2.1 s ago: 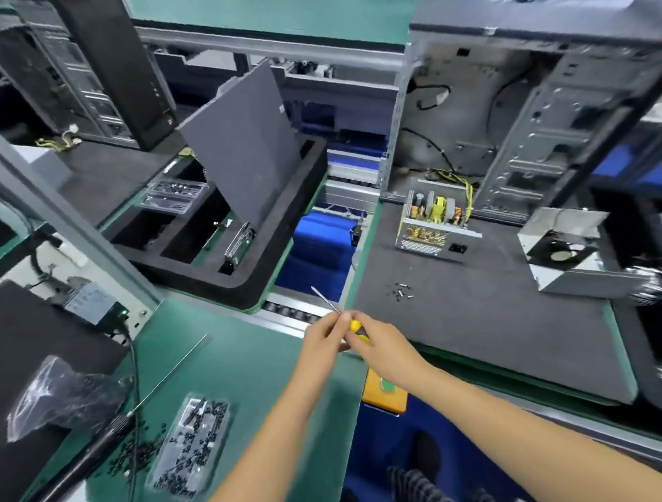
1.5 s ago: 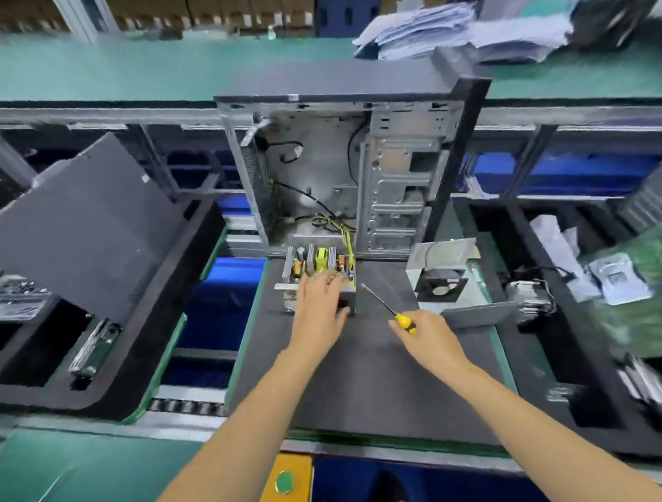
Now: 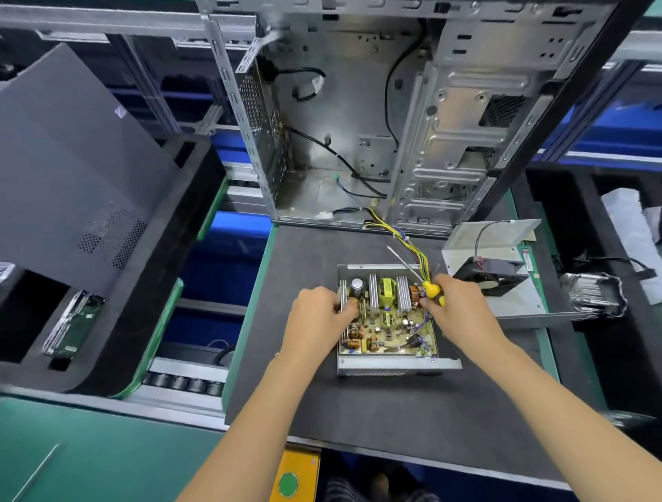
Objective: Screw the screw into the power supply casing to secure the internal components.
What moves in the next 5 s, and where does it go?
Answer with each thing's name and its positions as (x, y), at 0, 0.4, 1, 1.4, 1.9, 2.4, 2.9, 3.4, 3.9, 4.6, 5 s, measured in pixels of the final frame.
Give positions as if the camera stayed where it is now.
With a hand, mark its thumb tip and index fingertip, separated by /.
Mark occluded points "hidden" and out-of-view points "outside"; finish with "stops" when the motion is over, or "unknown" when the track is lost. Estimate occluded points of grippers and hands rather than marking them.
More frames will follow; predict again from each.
yellow and black screwdriver: (430, 289) (431, 291) (429, 287) (411, 286) (402, 291) (405, 293) (392, 297) (390, 292) (393, 286) (393, 282) (393, 304)
small screw: hidden hidden hidden hidden (313, 315) (314, 303) (315, 290) (316, 275) (322, 276) (324, 278) (330, 320)
left hand: (348, 301)/(327, 321) (347, 301)/(324, 320) (295, 343)/(297, 338) (289, 347)/(292, 347) (307, 311)/(306, 312) (331, 308)/(334, 289) (313, 285)/(313, 283) (320, 280)/(323, 274) (320, 277)/(325, 273) (319, 283)/(326, 275) (315, 313)/(318, 310)
right hand: (422, 296)/(432, 296) (422, 297)/(429, 295) (419, 296)/(430, 285) (403, 299)/(410, 289) (397, 304)/(398, 294) (401, 307)/(400, 294) (391, 311)/(386, 297) (391, 306)/(382, 289) (392, 298)/(383, 281) (392, 297)/(391, 284) (397, 314)/(391, 304)

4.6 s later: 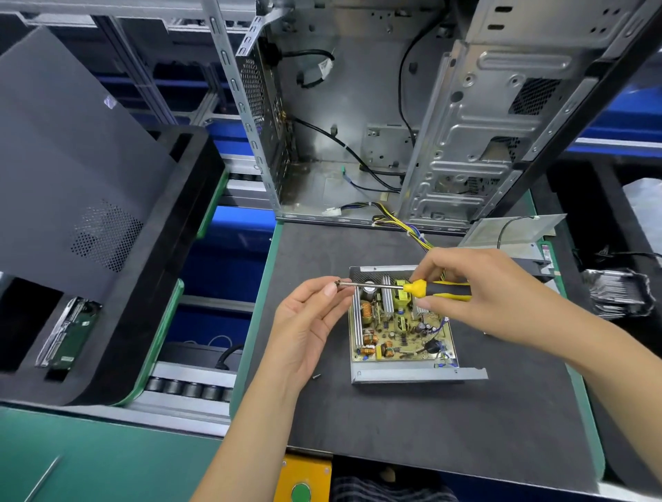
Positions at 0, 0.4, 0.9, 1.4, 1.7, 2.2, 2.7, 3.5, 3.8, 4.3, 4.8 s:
yellow and black screwdriver: (417, 289) (417, 313) (395, 336) (381, 337) (382, 336) (362, 346) (359, 349) (363, 344) stops
small screw: (338, 283) (347, 330) (350, 357) (350, 355) (351, 355) (350, 355) (351, 356) hidden hidden hidden hidden
left hand: (333, 288)/(341, 279) (328, 319)/(332, 316) (345, 358)/(349, 351) (351, 357)/(353, 349) (351, 356)/(352, 350) (351, 356)/(353, 350) (350, 357)/(354, 353) (374, 347)/(366, 335) (371, 349)/(364, 342) (377, 347)/(376, 338) (371, 340)/(378, 334)
right hand: (415, 305)/(415, 291) (421, 324)/(414, 313) (407, 330)/(403, 331) (399, 326)/(390, 330) (396, 325)/(387, 329) (395, 322)/(363, 315) (393, 315)/(368, 316) (380, 326)/(346, 311) (334, 318)/(343, 316) (348, 316)/(367, 312) (375, 318)/(342, 305)

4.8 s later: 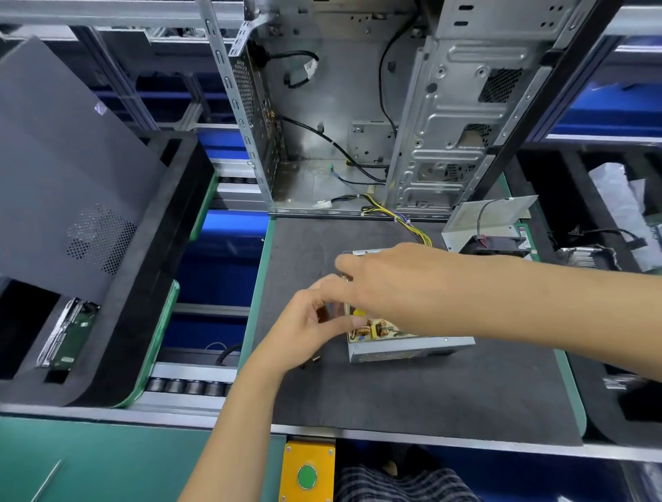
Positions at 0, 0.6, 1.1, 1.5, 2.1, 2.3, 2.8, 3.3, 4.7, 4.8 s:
yellow and black screwdriver: (358, 314) hidden hidden hidden (362, 297) (359, 297) (378, 261) (420, 238) (389, 222) (382, 220)
small screw: hidden hidden hidden hidden (289, 358) (288, 356) (311, 268) (347, 248) (326, 239) (322, 240)
left hand: (366, 315)/(372, 305) (358, 307)/(371, 294) (357, 289)/(344, 271) (358, 289)/(347, 273) (285, 338)/(290, 335) (288, 350)/(285, 346) (303, 274)/(305, 263) (344, 260)/(341, 248) (334, 247)/(335, 232) (336, 253)/(332, 230)
right hand: (368, 293)/(337, 283) (363, 289)/(342, 279) (383, 295)/(377, 304) (363, 310)/(374, 312) (358, 293)/(396, 289) (354, 294)/(398, 290) (386, 260)/(417, 270) (443, 237)/(450, 248) (404, 208)/(421, 239) (394, 207)/(416, 235)

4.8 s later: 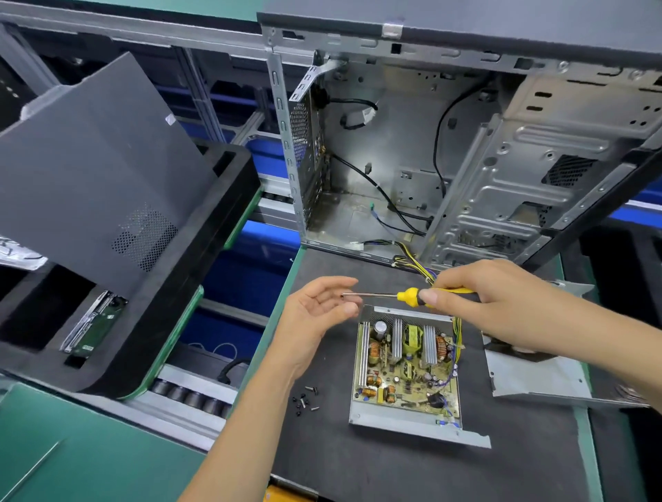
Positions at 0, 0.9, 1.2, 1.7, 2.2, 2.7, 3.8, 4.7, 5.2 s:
yellow and black screwdriver: (410, 297) (365, 281) (366, 280) (362, 284) (362, 276) (364, 276) (371, 296) stops
small screw: (344, 294) (328, 299) (330, 302) (332, 305) (331, 299) (334, 300) (358, 325) stops
left hand: (356, 310)/(357, 285) (332, 305)/(331, 304) (336, 310)/(334, 306) (335, 310)/(336, 304) (333, 305)/(335, 299) (338, 309)/(337, 298) (353, 331)/(357, 324) (357, 329)/(357, 323) (358, 328)/(358, 321)
right hand: (425, 292)/(444, 318) (366, 273)/(411, 286) (366, 271)/(413, 285) (363, 277)/(403, 289) (365, 270)/(411, 281) (361, 271)/(384, 279) (360, 293)/(380, 285) (359, 294)/(383, 284) (357, 293)/(377, 286)

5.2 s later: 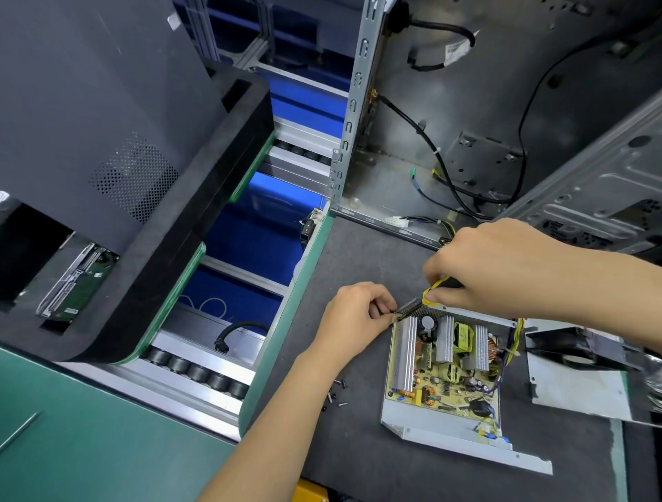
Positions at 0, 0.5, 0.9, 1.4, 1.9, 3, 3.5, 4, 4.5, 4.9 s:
yellow and black screwdriver: (429, 295) (428, 295) (428, 298) (416, 304) (423, 298) (436, 305) (440, 310) (437, 310) (437, 314) (440, 309)
right hand: (416, 287)/(438, 280) (413, 287)/(444, 279) (408, 289)/(429, 282) (405, 288)/(441, 285) (422, 285)/(422, 280) (418, 307)/(437, 295) (450, 303)/(454, 296) (467, 297)/(454, 297) (465, 314)/(448, 295) (458, 313)/(454, 288)

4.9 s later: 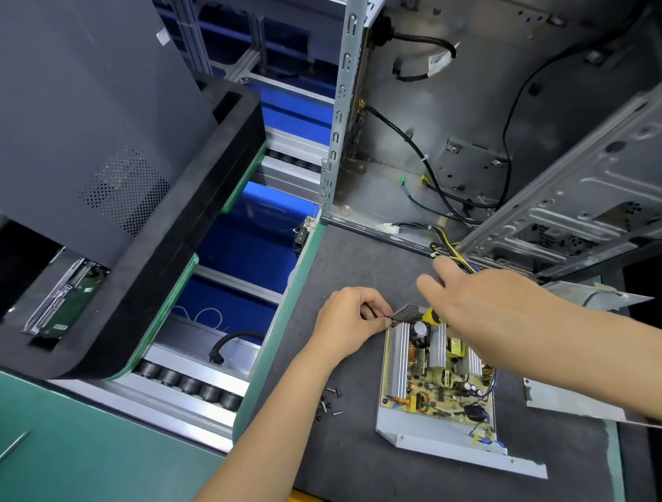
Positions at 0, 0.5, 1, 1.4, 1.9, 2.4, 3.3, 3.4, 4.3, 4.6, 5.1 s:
yellow and black screwdriver: (431, 316) (421, 314) (418, 308) (420, 310) (418, 312) (408, 312) (417, 306) (408, 311) (418, 304) (421, 304) (426, 304)
left hand: (390, 321)/(394, 318) (385, 321)/(391, 319) (388, 322)/(391, 319) (388, 325)/(393, 318) (385, 321)/(391, 316) (398, 328)/(389, 314) (417, 340)/(395, 318) (417, 341)/(395, 318) (420, 343)/(398, 308) (435, 319)/(429, 306) (440, 311)/(446, 298)
right hand: (449, 319)/(443, 294) (458, 305)/(429, 295) (434, 285)/(422, 293) (450, 299)/(425, 286) (428, 287)/(441, 303) (424, 300)/(451, 313) (428, 295)/(431, 297) (420, 300)/(446, 310) (443, 291)/(429, 289) (407, 301)/(410, 286) (433, 291)/(413, 270)

